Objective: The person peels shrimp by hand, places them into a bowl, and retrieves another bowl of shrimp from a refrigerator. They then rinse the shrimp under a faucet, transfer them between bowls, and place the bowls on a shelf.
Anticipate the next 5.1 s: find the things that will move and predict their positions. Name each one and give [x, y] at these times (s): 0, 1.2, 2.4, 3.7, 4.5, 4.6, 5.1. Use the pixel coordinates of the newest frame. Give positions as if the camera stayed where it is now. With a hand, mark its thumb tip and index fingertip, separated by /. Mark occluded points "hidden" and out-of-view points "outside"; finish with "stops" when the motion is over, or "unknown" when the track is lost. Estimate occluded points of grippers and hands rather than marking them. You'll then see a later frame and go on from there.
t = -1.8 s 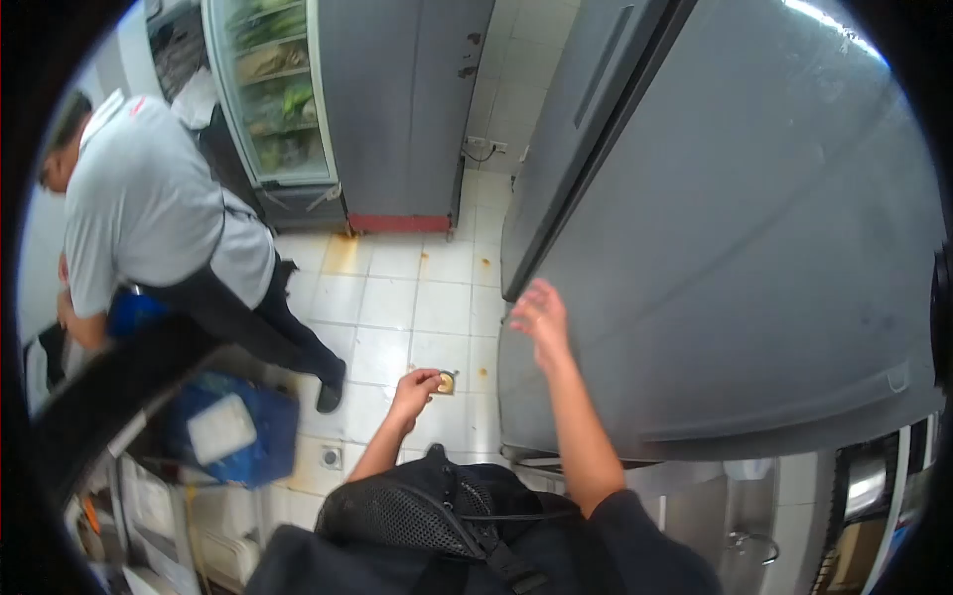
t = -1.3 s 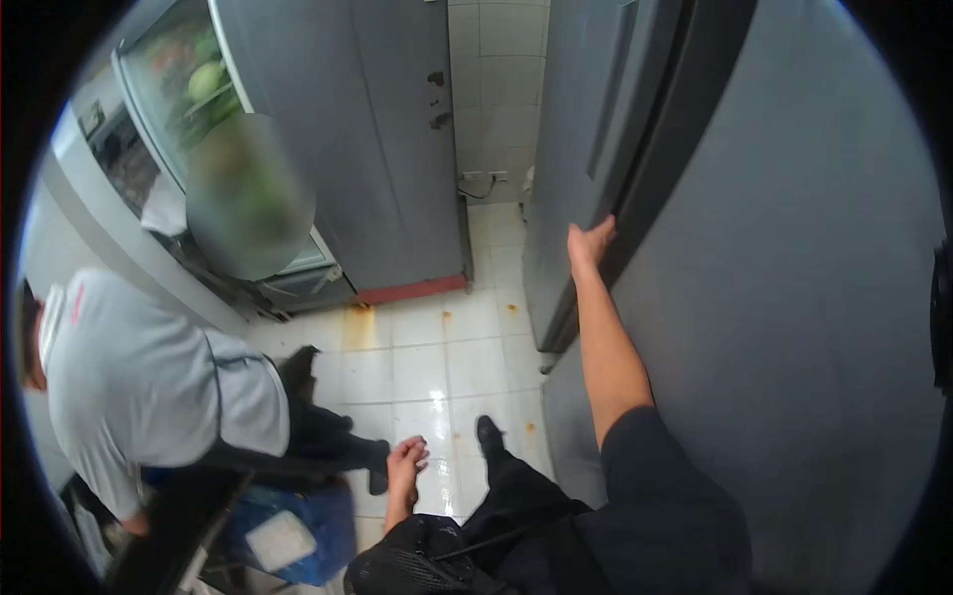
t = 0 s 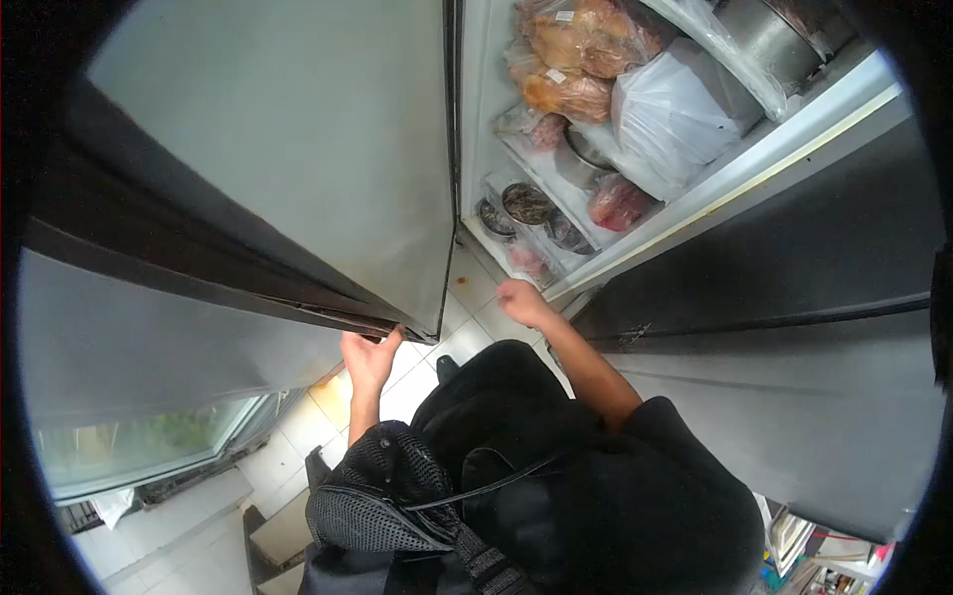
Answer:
grey refrigerator door: [283, 164] [274, 73] [483, 87] stops
steel bowl of white shrimp: hidden outside outside [580, 235] [616, 306] [620, 322] [621, 363]
steel bowl of pale shrimp in liquid: hidden outside [625, 3] [518, 251] [560, 253] [566, 275] [583, 324]
left hand: [402, 326]/[388, 315] [398, 333]/[361, 318] [518, 177]/[550, 159] [494, 258]/[510, 247] [539, 247]/[548, 242] [548, 266]/[557, 264] [576, 308]/[580, 316]
right hand: [500, 303]/[499, 294] outside [646, 65]/[689, 66] [589, 272]/[597, 266] [603, 331]/[604, 341] [606, 342]/[606, 352] [603, 373]/[597, 378]

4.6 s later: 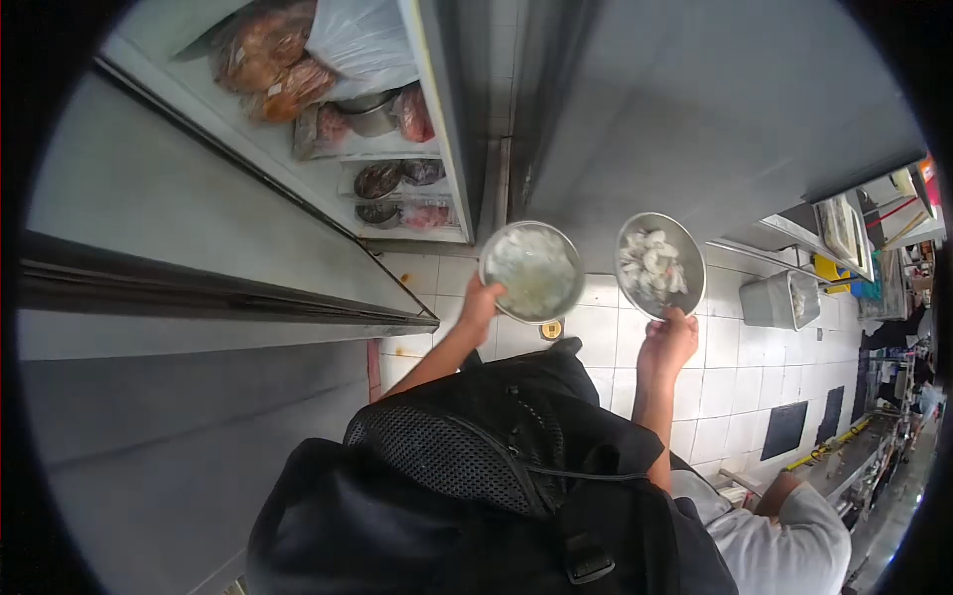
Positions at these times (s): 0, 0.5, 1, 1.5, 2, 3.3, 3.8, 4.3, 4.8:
steel bowl of white shrimp: [660, 266] [662, 273] [664, 276] [671, 289] [713, 186] [675, 96] [681, 98] [688, 110] [692, 108]
steel bowl of pale shrimp in liquid: [532, 271] [575, 268] [564, 253] [615, 197] [636, 165] [523, 125] [539, 117] stops
deep steel pot: hidden hidden outside outside outside outside outside outside [588, 23]
left hand: [505, 287]/[504, 266] [553, 264]/[561, 261] [546, 240]/[554, 244] [596, 188]/[604, 199] [618, 166]/[622, 169] [527, 138]/[524, 144] [550, 127]/[544, 139] outside [624, 23]/[631, 33]
right hand: [671, 308]/[683, 319] [659, 301]/[660, 314] [653, 299]/[652, 311] [661, 304]/[659, 313] [715, 207]/[721, 215] [692, 109]/[699, 109] [698, 113]/[703, 114] [703, 126]/[711, 127] [708, 124]/[714, 126]

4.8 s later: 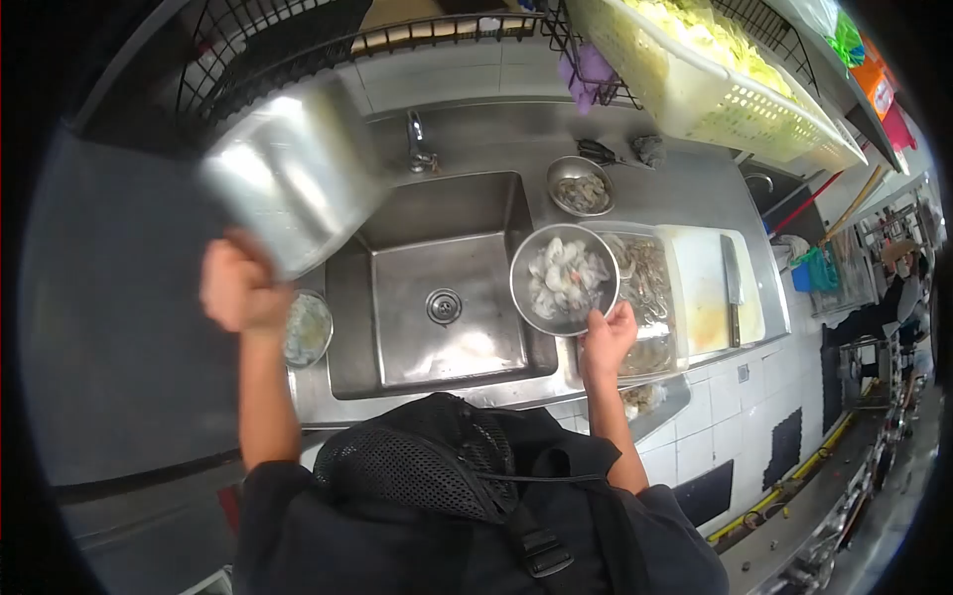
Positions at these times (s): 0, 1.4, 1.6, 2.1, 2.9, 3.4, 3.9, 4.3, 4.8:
steel bowl of white shrimp: [564, 280] [517, 239] [516, 240] [514, 241] [514, 241] [513, 238] [535, 250] [557, 243] [491, 237]
deep steel pot: [295, 176] [437, 269] [439, 269] [442, 271] [442, 272] [443, 272] [435, 267] [428, 282] [472, 302]
left hand: [249, 239]/[254, 280] [401, 288]/[396, 291] [403, 288]/[400, 292] [407, 288]/[402, 293] [408, 289]/[405, 291] [409, 289]/[404, 291] [403, 285]/[398, 290] [400, 301]/[393, 308] [438, 317]/[432, 318]
right hand: [594, 313]/[605, 321] [547, 263]/[557, 271] [546, 264]/[556, 271] [543, 263]/[553, 270] [545, 262]/[553, 269] [543, 262]/[552, 269] [567, 267]/[577, 274] [587, 271]/[597, 280] [537, 275]/[546, 285]

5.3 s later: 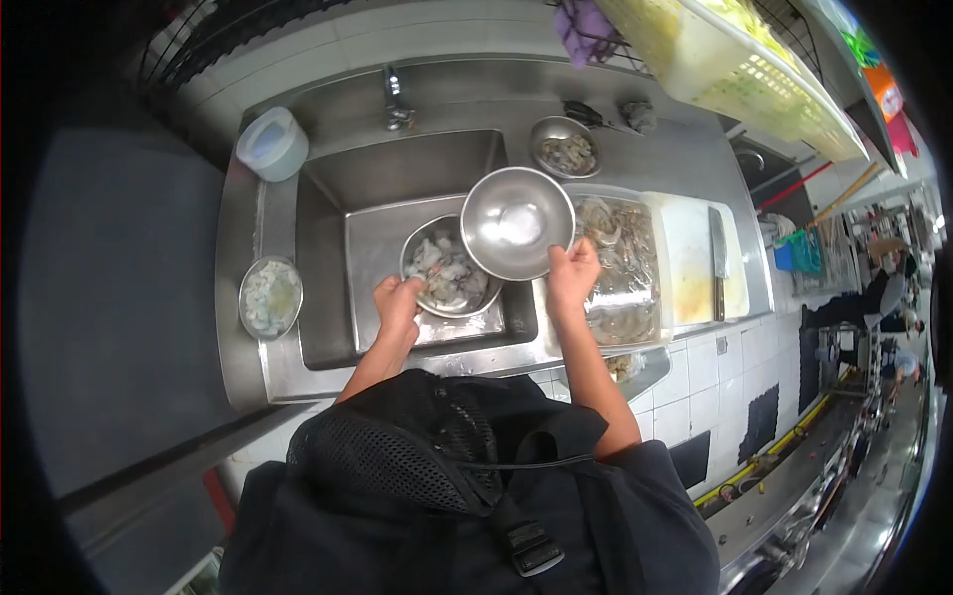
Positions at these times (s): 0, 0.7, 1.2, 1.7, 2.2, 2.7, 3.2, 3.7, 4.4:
steel bowl of white shrimp: [517, 223] [639, 162] [635, 152] stops
steel bowl of grey peeled shrimp: [566, 149] [566, 149] [552, 142] [496, 157] [461, 217] [463, 217] [463, 212] [503, 203] [429, 236]
deep steel pot: [451, 268] [412, 275] [409, 277] [412, 280] [422, 280] [422, 275] [424, 271] [417, 275] [437, 286]
left hand: [421, 283]/[414, 283] [385, 298]/[374, 303] [383, 301]/[375, 307] [387, 300]/[376, 309] [389, 304]/[381, 306] [387, 295]/[378, 301] [390, 292]/[379, 294] [383, 295]/[374, 301] [399, 301]/[386, 306]
right hand: [556, 250]/[567, 262] [659, 171]/[665, 175] [582, 159]/[580, 158] [536, 173]/[536, 164] [507, 239]/[518, 238] [512, 238]/[518, 236] [511, 237]/[515, 231] [530, 228]/[533, 221] [503, 253]/[509, 259]

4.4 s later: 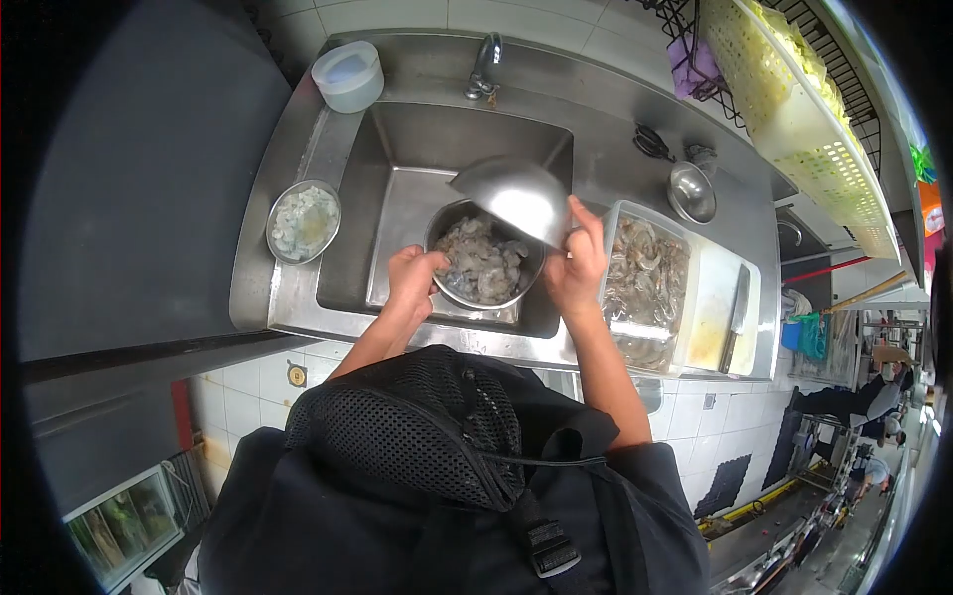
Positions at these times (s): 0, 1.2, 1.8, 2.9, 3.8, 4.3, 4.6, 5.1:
steel bowl of white shrimp: [691, 192] [691, 192] [691, 192] [474, 162] [491, 219] [488, 177] [484, 144] [497, 152]
steel bowl of grey peeled shrimp: [515, 199] [701, 295] [696, 187] [476, 158] [479, 133] [442, 154] [453, 162] [496, 149]
deep steel pot: [484, 256] [619, 163] stops
left hand: [443, 260]/[429, 260] [601, 166]/[593, 168] [498, 127]/[488, 106] [447, 153]/[444, 149] [486, 121]/[496, 111] [405, 154]/[398, 160] [447, 169]/[438, 166] [470, 127]/[469, 123]
right hand: [564, 242]/[570, 249] [694, 332]/[701, 329] [698, 212]/[704, 211] [507, 149]/[514, 146] [518, 234]/[516, 233] [495, 192]/[497, 190] [491, 151]/[500, 151] [511, 178]/[513, 180]

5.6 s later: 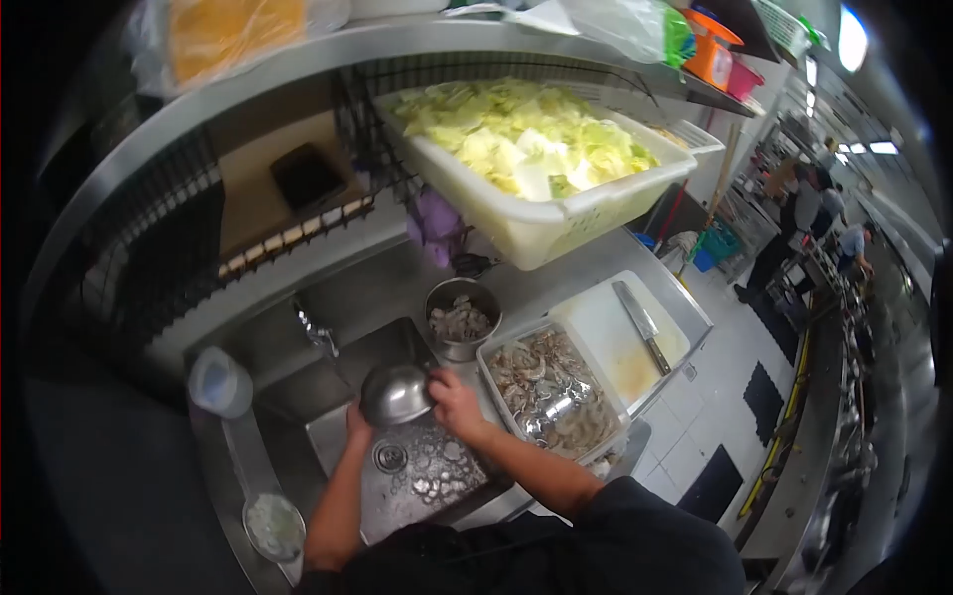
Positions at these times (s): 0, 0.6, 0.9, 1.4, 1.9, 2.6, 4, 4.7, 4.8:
steel bowl of white shrimp: [396, 394] [434, 417] [416, 427] [334, 427] [99, 303] hidden [124, 302] hidden hidden
steel bowl of pale shrimp in liquid: [274, 527] [274, 527] [274, 527] [274, 527] [274, 527] [274, 525] [336, 450] [381, 486] [390, 483]
steel bowl of grey peeled shrimp: [396, 399] [437, 422] [420, 433] [341, 431] [115, 317] hidden [132, 316] hidden hidden
left hand: [378, 405]/[376, 392] [348, 364]/[351, 365] [332, 346]/[342, 350] [332, 390]/[337, 384] [363, 526]/[364, 519] [292, 553]/[295, 558] [334, 495]/[336, 508] [372, 522]/[369, 521] [383, 519]/[382, 516]
right hand: [443, 401]/[434, 388] [482, 422]/[476, 416] [457, 432]/[466, 426] [381, 424]/[385, 420] [125, 324]/[118, 327] [226, 453]/[225, 438] [319, 467]/[332, 426] [396, 500]/[380, 487] [396, 488]/[387, 477]

